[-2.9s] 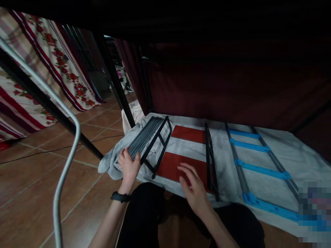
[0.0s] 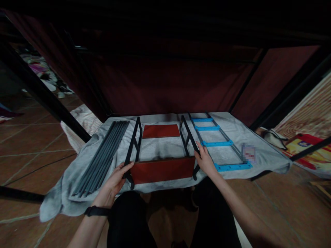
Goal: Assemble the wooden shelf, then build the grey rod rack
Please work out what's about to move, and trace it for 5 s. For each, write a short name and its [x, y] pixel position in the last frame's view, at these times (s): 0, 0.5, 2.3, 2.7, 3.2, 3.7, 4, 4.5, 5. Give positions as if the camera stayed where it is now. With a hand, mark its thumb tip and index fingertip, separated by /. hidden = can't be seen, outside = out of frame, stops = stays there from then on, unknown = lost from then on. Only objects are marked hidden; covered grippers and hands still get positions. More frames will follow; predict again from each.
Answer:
black metal side frame: [134, 149] [129, 152] [130, 153] [130, 154] [126, 156] stops
long red-brown wooden board: [162, 170] [164, 175] [163, 177] [162, 178] [162, 179] [160, 179] [161, 179] [160, 180] [159, 180]
left hand: [134, 164]/[131, 163] [124, 161]/[131, 167] [128, 188]/[128, 185] [130, 189]/[129, 190] [121, 175]/[118, 176] [121, 167]/[117, 171] [118, 174]/[118, 174] [116, 178]/[118, 178] [116, 176]/[119, 175]
right hand: [196, 153]/[195, 143] [173, 171]/[170, 169] [131, 178]/[120, 174] [132, 177]/[120, 175] [133, 177]/[120, 176] [132, 178]/[120, 172] [132, 177]/[129, 173] [131, 179]/[122, 170] [133, 178]/[123, 171]

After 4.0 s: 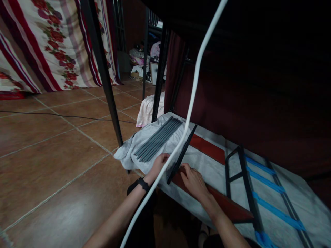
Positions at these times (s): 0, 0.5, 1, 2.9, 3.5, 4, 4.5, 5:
left hand: [170, 161]/[170, 161] [174, 165]/[173, 165] [176, 164]/[177, 165] [179, 166]/[176, 164] [179, 167]/[175, 165] unknown

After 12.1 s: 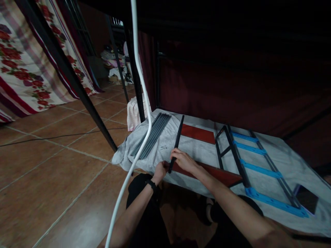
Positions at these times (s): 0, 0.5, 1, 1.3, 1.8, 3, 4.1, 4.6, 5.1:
right hand: [177, 161]/[171, 163] [176, 162]/[170, 164] [174, 161]/[169, 162] [174, 161]/[169, 163] [179, 165]/[168, 154] [242, 197]/[235, 192] [232, 188]/[227, 186] [230, 188]/[225, 185] [229, 186]/[226, 188]

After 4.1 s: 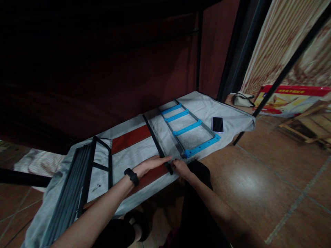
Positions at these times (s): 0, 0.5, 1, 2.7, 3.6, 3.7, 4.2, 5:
right hand: [174, 167]/[171, 168] [174, 168]/[171, 168] [172, 167]/[171, 171] [171, 165]/[171, 168] [170, 166]/[170, 169] [170, 165]/[170, 169] [172, 172]/[173, 165] [163, 169]/[159, 163]

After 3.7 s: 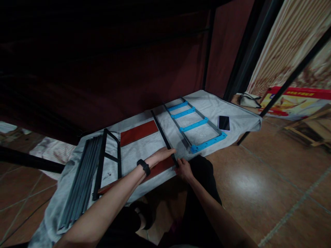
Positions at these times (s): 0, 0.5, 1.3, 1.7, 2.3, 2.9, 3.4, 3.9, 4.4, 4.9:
left hand: [176, 151]/[172, 157] [177, 152]/[170, 158] [165, 161]/[167, 143] [175, 167]/[178, 147] [169, 157]/[174, 148] [170, 156]/[171, 153] [171, 156]/[173, 156] [167, 157]/[170, 157] stops
right hand: [177, 158]/[176, 162] [178, 165]/[179, 159] [175, 158]/[171, 153] [180, 162]/[179, 161] [179, 146]/[179, 148] [178, 147]/[178, 148] [176, 150]/[175, 151] stops

